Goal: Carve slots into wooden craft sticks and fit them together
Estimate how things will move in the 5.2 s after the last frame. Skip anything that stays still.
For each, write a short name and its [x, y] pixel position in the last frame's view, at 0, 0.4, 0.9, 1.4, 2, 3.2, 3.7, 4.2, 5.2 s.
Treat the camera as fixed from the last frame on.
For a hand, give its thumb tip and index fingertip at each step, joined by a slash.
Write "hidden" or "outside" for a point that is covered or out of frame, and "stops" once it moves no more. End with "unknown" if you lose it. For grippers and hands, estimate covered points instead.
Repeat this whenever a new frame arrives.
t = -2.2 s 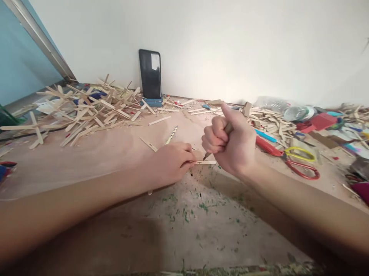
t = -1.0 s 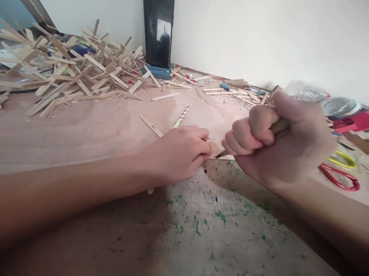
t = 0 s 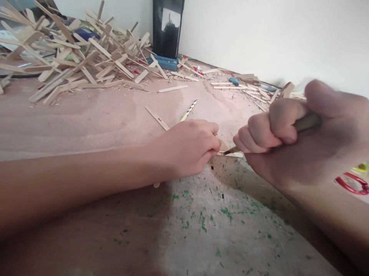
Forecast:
wooden-handled carving chisel: [273, 136] [273, 136] [276, 136] [271, 136] [270, 136] [273, 144] [270, 143] [272, 140] [272, 135]
right hand: [288, 81]/[304, 138] [289, 87]/[303, 140] [292, 77]/[304, 138] [295, 88]/[302, 140] [283, 91]/[303, 139] [274, 102]/[308, 135] [271, 113]/[304, 138] [281, 102]/[302, 142] [285, 93]/[303, 134]

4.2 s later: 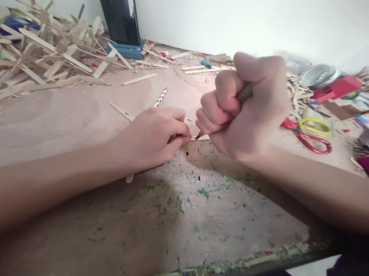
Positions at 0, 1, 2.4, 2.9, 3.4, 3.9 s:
wooden-handled carving chisel: [226, 113] [228, 108] [227, 113] [242, 100] [229, 107] [227, 107]
right hand: [224, 70]/[253, 110] [226, 59]/[255, 102] [228, 73]/[256, 107] [214, 50]/[269, 76] [206, 63]/[258, 78] [220, 56]/[253, 99]

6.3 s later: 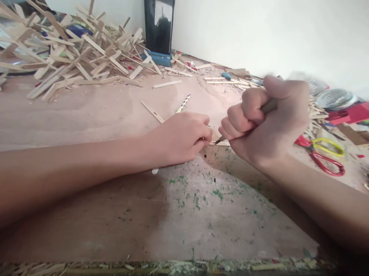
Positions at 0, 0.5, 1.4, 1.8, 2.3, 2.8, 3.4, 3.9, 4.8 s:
wooden-handled carving chisel: [248, 122] [245, 116] [251, 132] [247, 116] [252, 131] [249, 118] [251, 138] [248, 120] [249, 120]
right hand: [251, 80]/[270, 118] [249, 78]/[269, 109] [253, 100]/[274, 131] [253, 82]/[271, 110] [254, 102]/[273, 130] [256, 77]/[271, 116] [248, 122]/[273, 138] [253, 77]/[271, 114] [260, 81]/[271, 117]

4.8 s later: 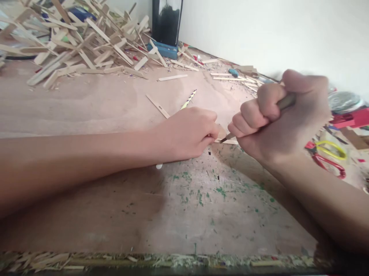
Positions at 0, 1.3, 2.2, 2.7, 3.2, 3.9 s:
wooden-handled carving chisel: [259, 119] [278, 109] [271, 121] [292, 91] [287, 90] [286, 88]
slotted wooden craft stick: [223, 141] [219, 142] [231, 132] [237, 127] [238, 124] [241, 121]
left hand: [210, 135]/[206, 146] [208, 143]/[206, 151] unknown
right hand: [278, 78]/[283, 118] [337, 55]/[277, 131] [308, 68]/[254, 123] [326, 38]/[280, 102] [324, 39]/[295, 104] [307, 24]/[298, 104]

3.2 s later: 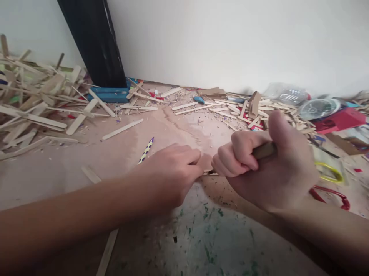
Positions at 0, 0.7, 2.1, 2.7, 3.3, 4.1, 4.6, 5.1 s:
wooden-handled carving chisel: [244, 159] [240, 161] [243, 154] [243, 179] [246, 161] [259, 154] [247, 159] [238, 167]
slotted wooden craft stick: [207, 174] [208, 174] [210, 173] [208, 172] [208, 174] [206, 166] [203, 164] [203, 165]
left hand: [197, 170]/[193, 182] [197, 169]/[188, 185] [192, 172]/[187, 185] [190, 173]/[188, 184] [197, 169]/[189, 187] [194, 164]/[195, 176] [195, 163]/[189, 175] [191, 164]/[187, 174]
right hand: [269, 106]/[261, 167] [233, 101]/[265, 167] [213, 117]/[266, 155] [232, 182]/[262, 192] [225, 146]/[271, 163] [265, 115]/[289, 152] [218, 93]/[268, 153] [201, 104]/[264, 164]

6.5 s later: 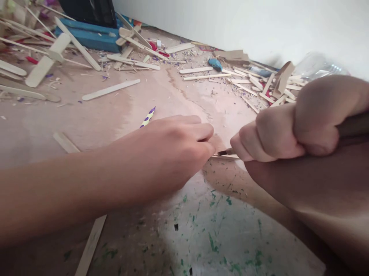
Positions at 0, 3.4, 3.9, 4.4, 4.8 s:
wooden-handled carving chisel: [300, 137] hidden hidden [292, 156] hidden
left hand: [196, 152]/[202, 163] [190, 160]/[191, 177] [189, 159]/[192, 177] [192, 162]/[190, 180] [199, 162]/[189, 181]

